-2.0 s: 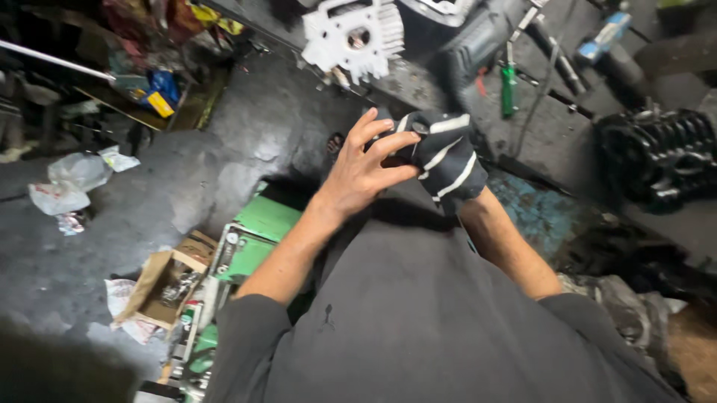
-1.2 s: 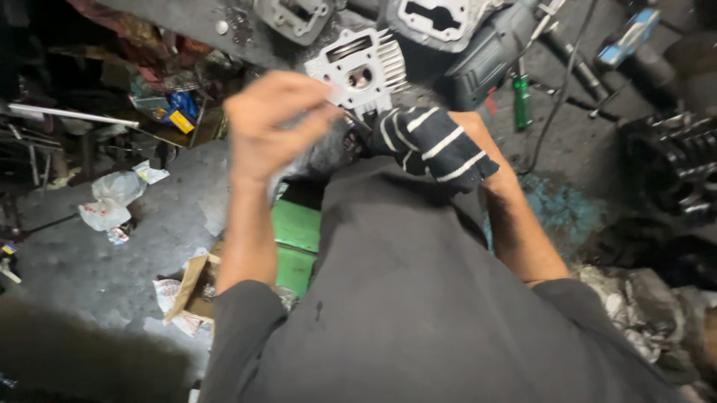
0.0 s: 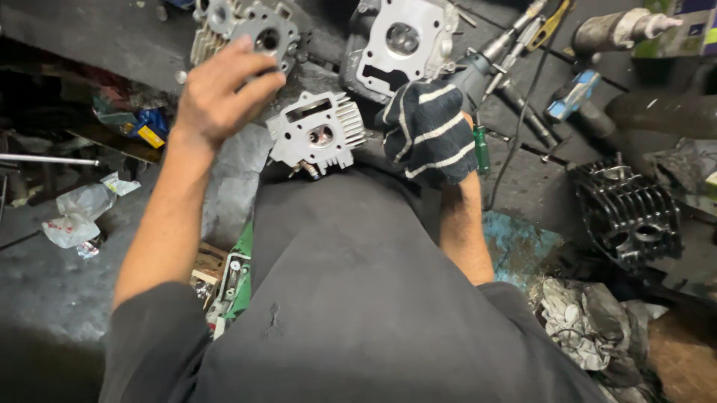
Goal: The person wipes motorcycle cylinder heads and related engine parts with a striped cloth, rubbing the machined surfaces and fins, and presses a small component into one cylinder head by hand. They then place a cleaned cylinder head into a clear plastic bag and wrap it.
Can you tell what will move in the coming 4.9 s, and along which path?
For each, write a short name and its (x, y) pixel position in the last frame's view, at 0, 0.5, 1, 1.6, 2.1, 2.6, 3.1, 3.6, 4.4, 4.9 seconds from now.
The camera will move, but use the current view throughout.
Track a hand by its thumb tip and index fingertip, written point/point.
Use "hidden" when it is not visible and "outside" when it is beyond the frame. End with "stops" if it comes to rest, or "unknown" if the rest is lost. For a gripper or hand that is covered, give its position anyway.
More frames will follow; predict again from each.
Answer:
dark cloth with white stripes: (431, 132) (352, 68) (333, 34) (348, 26) (364, 30) (357, 29) (352, 35) (388, 70) (445, 157) (424, 245)
dull grey finned cylinder head: (255, 36) (266, 38) (273, 39) (283, 34) (295, 30) (291, 18) (279, 25) (269, 11) (259, 11) (259, 11)
steel engine valve: hidden (244, 19) outside outside outside hidden hidden hidden hidden hidden
left hand: (264, 73)/(268, 69) (229, 16)/(213, 11) outside (260, 4)/(239, 4) (276, 11)/(266, 4) (302, 38)/(286, 13) (261, 29)/(245, 10) (261, 2)/outside (429, 205)/(462, 194) unknown
right hand: (404, 115)/(403, 107) (333, 44)/(324, 5) (311, 24)/(314, 13) outside outside outside outside (427, 28)/(390, 15) (459, 198)/(453, 172) (467, 255)/(463, 233)

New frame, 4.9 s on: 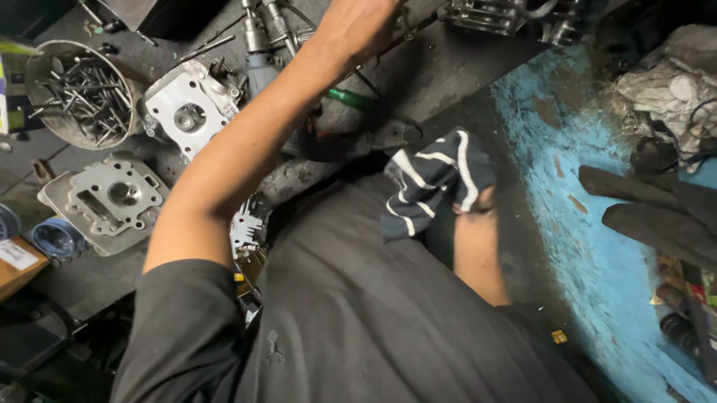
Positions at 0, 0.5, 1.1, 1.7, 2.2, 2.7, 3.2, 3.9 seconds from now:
dark cloth with white stripes: (435, 181) (444, 136) (251, 112) (281, 167) (280, 206) (287, 214) (247, 171) (269, 159)
steel engine valve: (410, 21) (423, 17) (269, 175) hidden hidden hidden (98, 189) hidden
right hand: (476, 150)/(457, 136) (499, 111)/(466, 95) (340, 120)/(314, 114) (283, 171)/(252, 162) (278, 217)/(267, 209) (284, 218)/(279, 214) (242, 178)/(221, 167) (283, 146)/(252, 136)

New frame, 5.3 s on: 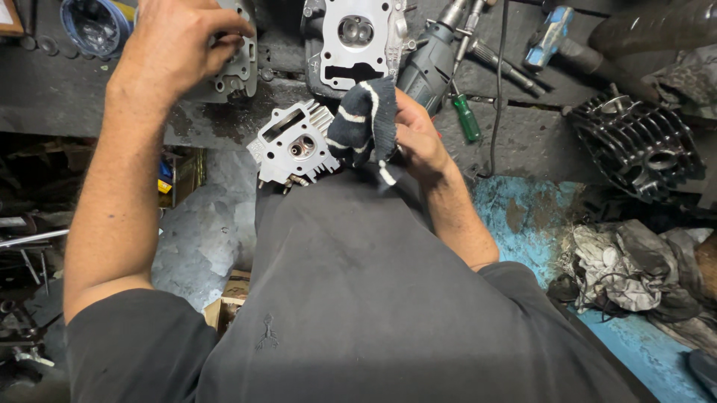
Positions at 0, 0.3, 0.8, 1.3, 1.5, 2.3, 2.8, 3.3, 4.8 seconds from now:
dark cloth with white stripes: (365, 123) (365, 123) (373, 121) (283, 143) (275, 149) (443, 220) (437, 174) (468, 221) (440, 109)
left hand: (229, 45)/(239, 37) (244, 65)/(233, 47) (284, 77)/(276, 65) (347, 204)/(377, 132) (364, 188)/(372, 131) (344, 241)/(367, 225) (362, 168)/(362, 154) (430, 184)/(416, 171) unknown
right hand: (389, 127)/(362, 94) (387, 126)/(361, 93) (405, 116)/(374, 85) (333, 156)/(302, 151) (317, 149)/(287, 138) (451, 190)/(462, 152) (487, 170)/(500, 129) (479, 173)/(480, 137) (428, 100)/(416, 54)

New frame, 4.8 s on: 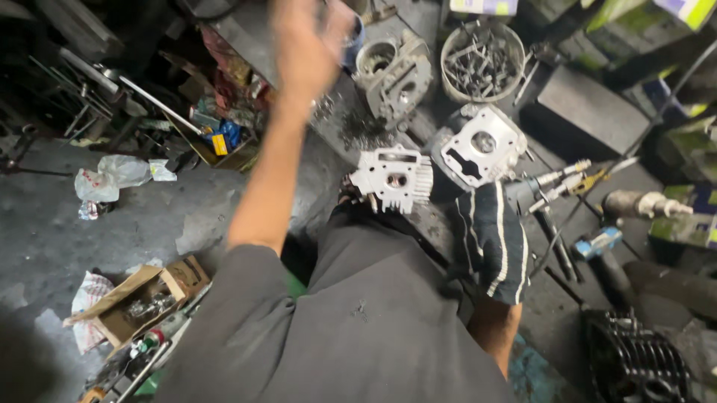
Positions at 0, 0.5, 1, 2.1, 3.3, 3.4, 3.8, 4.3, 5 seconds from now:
dark cloth with white stripes: (491, 241) (475, 229) (447, 217) (464, 235) (454, 224) (452, 223) (465, 208) (465, 207) (456, 188)
steel engine valve: hidden hidden hidden (447, 209) (373, 169) (374, 169) (379, 184) hidden hidden
right hand: (486, 228)/(499, 193) (467, 224)/(486, 189) (437, 248)/(446, 224) (438, 223)/(440, 211) (457, 201)/(433, 188) (457, 201)/(432, 191) (481, 204)/(458, 179) (487, 201)/(459, 184) (481, 172)/(455, 176)

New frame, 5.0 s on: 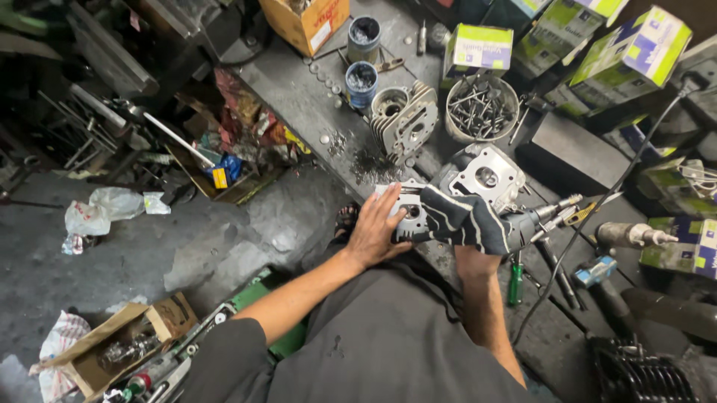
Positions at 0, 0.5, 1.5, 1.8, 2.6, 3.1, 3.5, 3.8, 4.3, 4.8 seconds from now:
dark cloth with white stripes: (462, 221) (457, 221) (471, 228) (469, 230) (464, 227) (469, 233) (448, 258) (449, 262) (475, 261) (464, 262)
steel engine valve: hidden hidden hidden hidden (475, 205) (445, 217) (423, 225) (407, 231) (392, 212) hidden
left hand: (410, 246)/(405, 208) (403, 243)/(404, 210) (361, 133)/(357, 123) outside (458, 217)/(473, 219) (455, 254)/(464, 255) (430, 250)/(445, 239) (390, 229)/(400, 213) (380, 216)/(391, 208) (390, 232)/(399, 221)
right hand: (484, 206)/(461, 209) (476, 208)/(454, 210) (494, 212)/(456, 208) (493, 226)/(459, 216) (457, 223)/(454, 202) (468, 238)/(458, 213) (433, 245)/(427, 234) (441, 262)/(435, 246) (474, 246)/(457, 249) (462, 252)/(455, 246)

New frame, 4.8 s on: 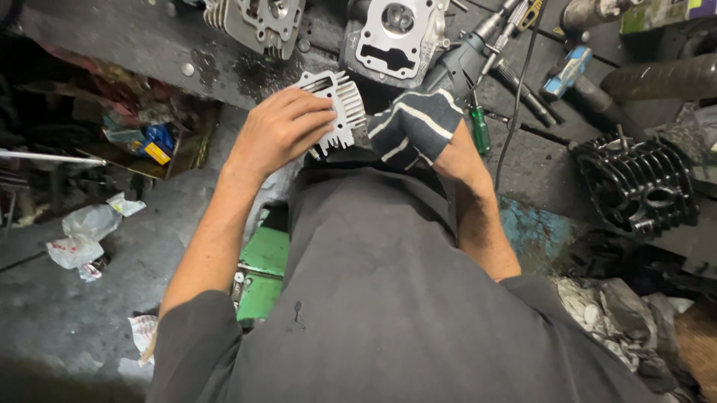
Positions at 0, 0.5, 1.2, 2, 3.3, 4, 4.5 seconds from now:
dark cloth with white stripes: (414, 129) (406, 128) (401, 126) (401, 129) (401, 129) (417, 148) (349, 54)
left hand: (327, 133)/(330, 117) (332, 147)/(322, 118) (328, 161)/(321, 114) (324, 172)/(320, 118) (385, 130)/(386, 121) (398, 206)/(424, 136) (323, 0)/outside
right hand: (407, 119)/(399, 115) (401, 119)/(394, 105) (394, 114)/(387, 112) (399, 121)/(392, 109) (406, 96)/(386, 79) (407, 145)/(403, 115) (344, 125)/(339, 86)

